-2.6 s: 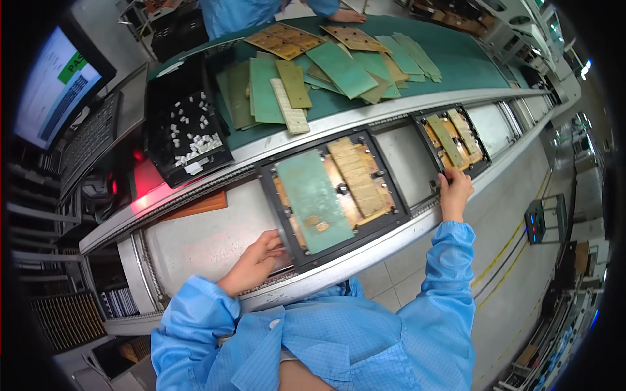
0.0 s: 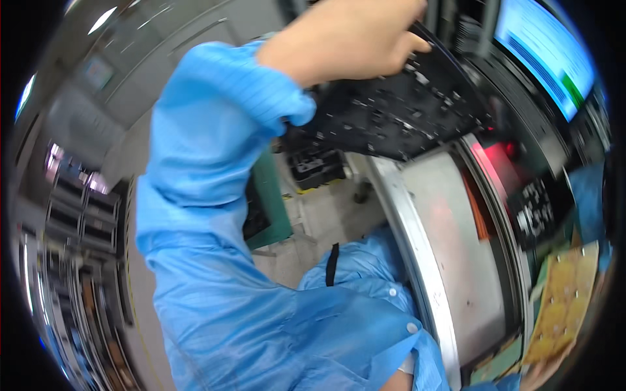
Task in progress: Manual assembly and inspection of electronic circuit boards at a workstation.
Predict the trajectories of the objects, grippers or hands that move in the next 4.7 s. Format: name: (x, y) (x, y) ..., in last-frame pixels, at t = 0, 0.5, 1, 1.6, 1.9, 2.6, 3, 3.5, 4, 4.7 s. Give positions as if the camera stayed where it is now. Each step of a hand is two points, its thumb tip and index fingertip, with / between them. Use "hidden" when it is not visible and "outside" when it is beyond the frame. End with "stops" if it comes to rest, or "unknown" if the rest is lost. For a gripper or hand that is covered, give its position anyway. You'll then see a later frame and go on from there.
black carrier tray with clips: (391, 103) (499, 202) (466, 255) (465, 245) (460, 260) stops
yellow circuit board strip: hidden (483, 279) (463, 298) (456, 270) (489, 257) (510, 165) (546, 199) (502, 245) (511, 242) (395, 145)
yellow circuit board strip: hidden (495, 297) (470, 323) (461, 306) (522, 267) (547, 205) (570, 247) (535, 365) (536, 340) (500, 192)
left hand: (418, 37)/(406, 14) (498, 102)/(489, 103) (489, 202)/(485, 207) (485, 191)/(479, 190) (486, 235)/(490, 215) (526, 197)/(523, 160) (560, 213)/(564, 186) (501, 257)/(516, 257) (510, 256)/(526, 249) (409, 137)/(402, 115)

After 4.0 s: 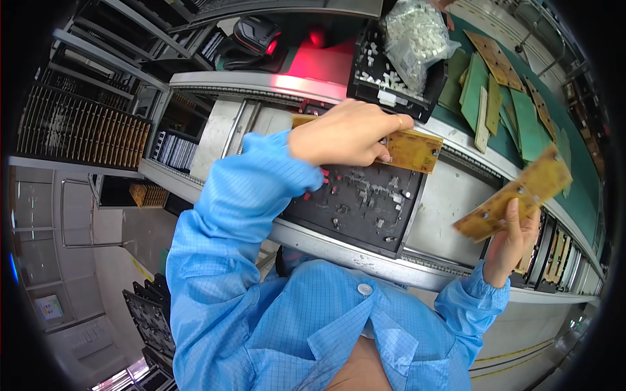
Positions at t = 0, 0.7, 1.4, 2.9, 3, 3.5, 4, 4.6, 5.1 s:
yellow circuit board strip: (372, 142) (180, 206) (188, 211) (363, 154) (362, 155) (361, 155) (358, 154) stops
yellow circuit board strip: (515, 195) (307, 95) (299, 55) (495, 202) (490, 197) (477, 199) (347, 173) (324, 196) (329, 192)
left hand: (383, 158)/(399, 129) (172, 200)/(159, 181) (181, 206)/(171, 184) (380, 163)/(401, 147) (379, 168)/(398, 149) (366, 198)/(375, 162) (315, 148)/(320, 139) (303, 169)/(309, 159) (290, 159)/(302, 152)
right hand: (514, 201)/(521, 183) (326, 74)/(319, 74) (318, 32)/(320, 40) (512, 190)/(502, 183) (509, 186)/(498, 179) (496, 187)/(484, 175) (440, 179)/(448, 148) (399, 214)/(398, 192) (397, 216)/(395, 194)

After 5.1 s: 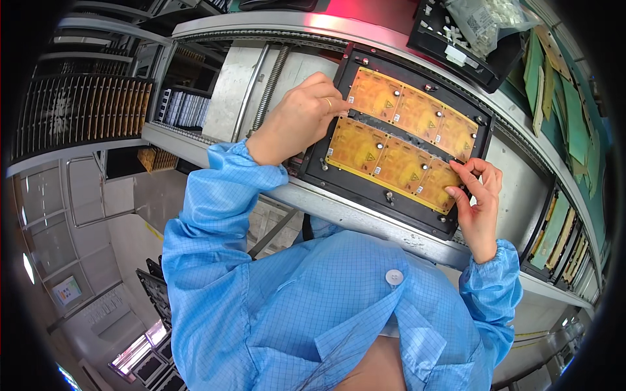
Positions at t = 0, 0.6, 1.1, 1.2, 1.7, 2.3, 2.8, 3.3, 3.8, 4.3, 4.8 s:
left hand: (333, 112)/(348, 104) (378, 198)/(394, 145) (408, 206)/(422, 161) (409, 209)/(423, 160) (382, 141)/(380, 109) (364, 76)/(346, 63) (366, 63)/(353, 57) (365, 67)/(354, 60) (338, 118)/(342, 98) (339, 118)/(351, 98) (347, 124)/(356, 102)
right hand: (452, 191)/(454, 166) (441, 214)/(441, 182) (462, 169)/(473, 166) (461, 168)/(471, 166) (438, 165)/(448, 125) (428, 146)/(448, 116) (432, 87)/(447, 80) (428, 87)/(442, 90) (489, 123)/(489, 112) (480, 123)/(487, 123) (477, 120)/(490, 130)

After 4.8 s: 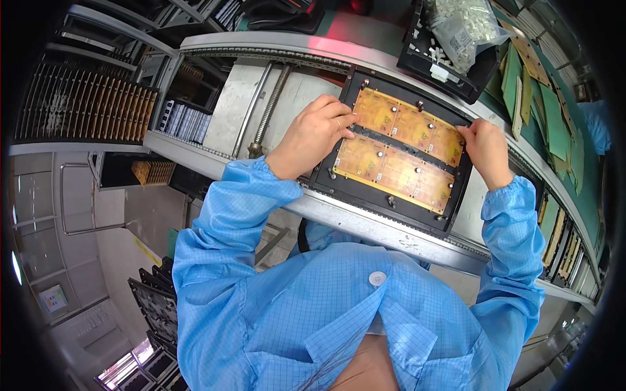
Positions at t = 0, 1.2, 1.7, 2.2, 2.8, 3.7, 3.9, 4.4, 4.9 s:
clear plastic parts bag: (464, 27) (464, 27) (458, 8) (517, 21) (483, 177) (450, 203) (447, 194) (454, 183) (425, 177)
left hand: (350, 136)/(358, 116) (371, 194)/(376, 178) (401, 214)/(393, 194) (409, 189)/(389, 183) (469, 144)/(459, 127) (448, 183)/(425, 168) (441, 174)/(423, 168) (440, 202)/(434, 170) (383, 194)/(403, 191)
right hand: (464, 130)/(476, 138) (449, 197)/(446, 181) (462, 27)/(466, 1) unknown

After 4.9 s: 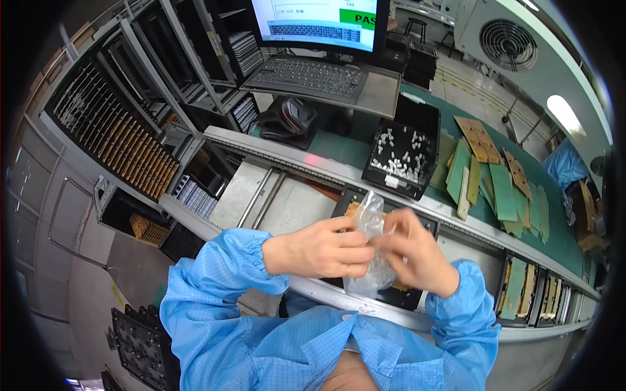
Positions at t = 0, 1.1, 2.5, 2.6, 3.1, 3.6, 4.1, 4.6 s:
clear plastic parts bag: (370, 249) (358, 259) (369, 274) (374, 270) (427, 229) (432, 151) (439, 145) (439, 129)
left hand: (350, 268)/(363, 264) (365, 307)/(364, 300) (333, 310)/(313, 297) (345, 309)/(334, 296) (414, 260)/(412, 190) (419, 128)/(427, 142) (409, 120)/(415, 131) (406, 136)/(415, 140)
right hand: (383, 255)/(377, 244) (381, 306)/(383, 300) (398, 313)/(419, 301) (404, 305)/(419, 292) (477, 203)/(468, 212) (447, 110)/(437, 123) (458, 103)/(460, 111) (450, 83)/(451, 91)

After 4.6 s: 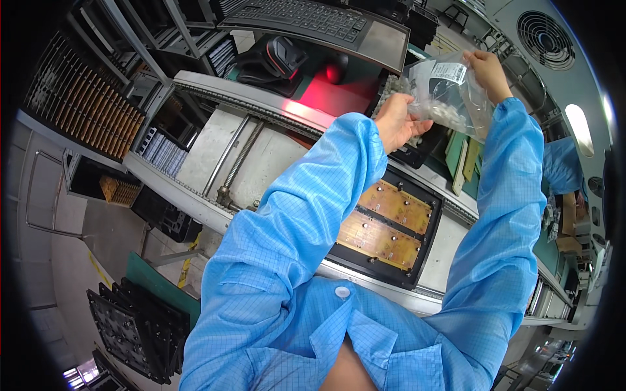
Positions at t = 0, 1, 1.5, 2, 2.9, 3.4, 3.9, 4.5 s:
clear plastic parts bag: (448, 96) (453, 91) (451, 88) (449, 96) (449, 108) (448, 100) (446, 103) (459, 84)
left hand: (409, 96)/(418, 102) (410, 116)/(411, 117) (400, 99)/(404, 114) (404, 94)/(401, 112) (409, 83)/(399, 103) (419, 89)/(407, 100) (415, 88)/(400, 100) (451, 112)/(417, 70)
right hand: (465, 50)/(464, 59) (488, 52)/(482, 45) (489, 64)/(480, 57) (488, 84)/(479, 77) (495, 115)/(490, 103) (479, 108)/(472, 108) (475, 120)/(468, 114) (507, 145)/(500, 135)

